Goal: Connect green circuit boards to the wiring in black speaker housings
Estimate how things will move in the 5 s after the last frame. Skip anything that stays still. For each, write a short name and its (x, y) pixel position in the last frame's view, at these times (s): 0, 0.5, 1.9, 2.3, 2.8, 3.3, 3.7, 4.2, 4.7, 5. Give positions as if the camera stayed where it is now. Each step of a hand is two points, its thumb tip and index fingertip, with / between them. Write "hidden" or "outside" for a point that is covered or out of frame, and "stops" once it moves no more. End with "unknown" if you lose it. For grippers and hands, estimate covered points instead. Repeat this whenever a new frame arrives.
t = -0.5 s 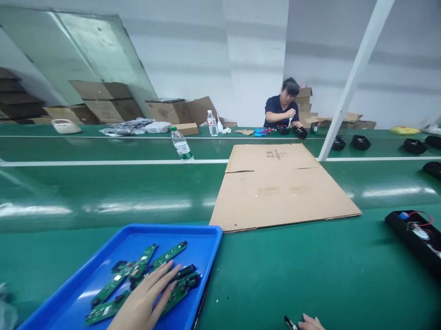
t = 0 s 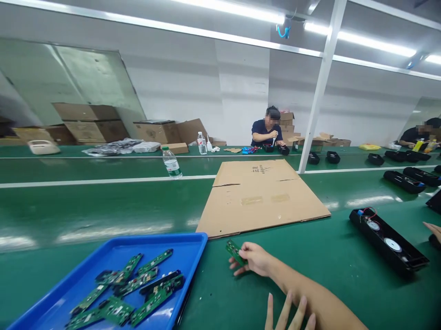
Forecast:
green circuit board: (236, 253) (234, 240) (234, 237) (235, 236) (234, 249) (233, 265) (231, 263) (225, 261) (171, 311) (167, 322)
black speaker housing: hidden hidden hidden (253, 156) (253, 156) (263, 169) (259, 194) (258, 202) (254, 268) (243, 266)
right hand: (233, 251)/(239, 258) (234, 239)/(232, 246) (236, 237)/(230, 240) (236, 235)/(239, 240) unknown

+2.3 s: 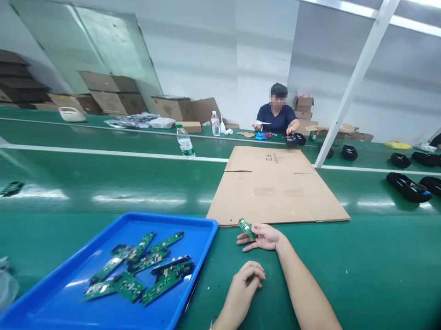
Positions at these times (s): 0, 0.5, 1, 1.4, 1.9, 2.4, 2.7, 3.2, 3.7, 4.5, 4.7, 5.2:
green circuit board: (246, 228) (245, 242) (244, 259) (241, 258) (236, 255) (179, 311) (175, 321) (176, 327) (202, 302) (202, 281) (202, 279) (204, 289)
black speaker housing: (291, 140) (291, 140) (283, 160) (276, 188) (276, 197) (272, 274) (264, 273) (274, 275) stops

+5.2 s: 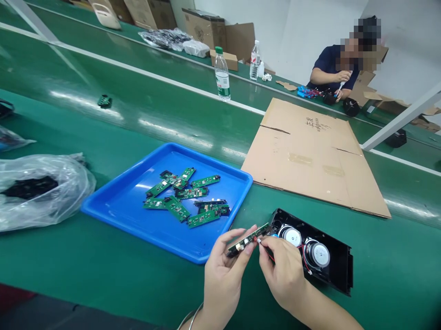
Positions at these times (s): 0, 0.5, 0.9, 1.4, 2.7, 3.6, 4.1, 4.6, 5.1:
green circuit board: (248, 240) (250, 239) (251, 239) (253, 245) (293, 243) (299, 244) (297, 243) (297, 234) (295, 235)
left hand: (252, 244)/(239, 235) (253, 243)/(249, 237) (249, 245)/(250, 241) (252, 241)/(247, 249) (297, 246)/(290, 233) (304, 250)/(305, 246) (303, 248)/(307, 241) (300, 240)/(299, 235) (297, 241)/(295, 235)
right hand: (264, 247)/(257, 250) (263, 248)/(256, 248) (263, 245)/(256, 246) (258, 252)/(251, 250) (307, 237)/(303, 244) (299, 245)/(299, 248) (304, 240)/(300, 242) (300, 251)/(292, 255) (307, 245)/(301, 252)

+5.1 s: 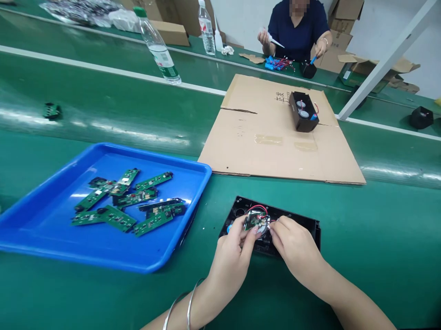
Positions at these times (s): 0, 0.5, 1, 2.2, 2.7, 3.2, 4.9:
green circuit board: (255, 222) (257, 225) (258, 227) (333, 220) (410, 227) (410, 227) hidden
black speaker housing: (271, 228) (271, 228) (271, 228) (333, 224) (387, 241) (387, 241) hidden
black speaker housing: (303, 111) (303, 111) (303, 111) (303, 111) (303, 111) (309, 118) (280, 224)
left hand: (257, 228)/(259, 221) (261, 230)/(263, 226) (261, 233)/(267, 223) (262, 233)/(270, 224) (293, 150)/(292, 138) (318, 136)/(307, 131) (99, 131)/(95, 128)
right hand: (273, 229)/(269, 236) (277, 226)/(272, 234) (269, 227)/(274, 223) (342, 242)/(369, 213) (346, 234)/(357, 218) (309, 238)/(309, 220) (249, 221)/(246, 227)

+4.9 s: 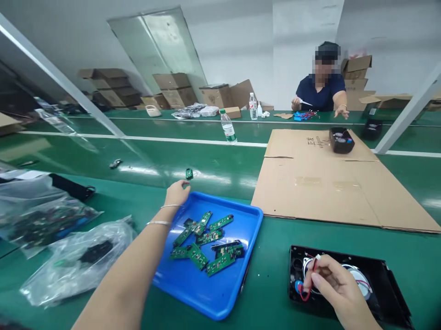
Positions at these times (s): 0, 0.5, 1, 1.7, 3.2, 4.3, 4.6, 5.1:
green circuit board: (189, 174) (206, 174) (229, 174) (302, 291) outside (338, 278) (335, 276) (333, 279)

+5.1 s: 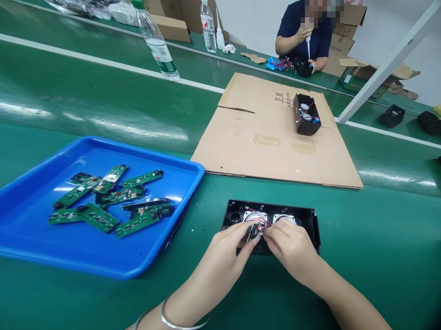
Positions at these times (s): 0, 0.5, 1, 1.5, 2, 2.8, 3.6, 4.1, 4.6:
black speaker housing: (271, 227) (271, 227) (271, 227) (271, 227) (271, 227) (271, 227) (285, 229) hidden hidden
green circuit board: (254, 232) (254, 242) (245, 234) (252, 227) (254, 228) (259, 233) (271, 228) hidden hidden
green circuit board: (143, 221) (143, 221) (143, 221) (143, 221) (143, 221) (143, 221) (143, 221) (147, 216) (151, 212)
left hand: (258, 235)/(268, 227) (254, 245)/(268, 232) (249, 240)/(254, 228) (255, 229)/(259, 216) (257, 232)/(262, 219) (259, 237)/(266, 225) (256, 258)/(262, 225) unknown
right hand: (266, 233)/(262, 241) (263, 233)/(257, 233) (274, 220)/(269, 222) (269, 230)/(264, 234) (269, 228)/(268, 239) (269, 233)/(267, 221) (297, 254)/(297, 208) unknown

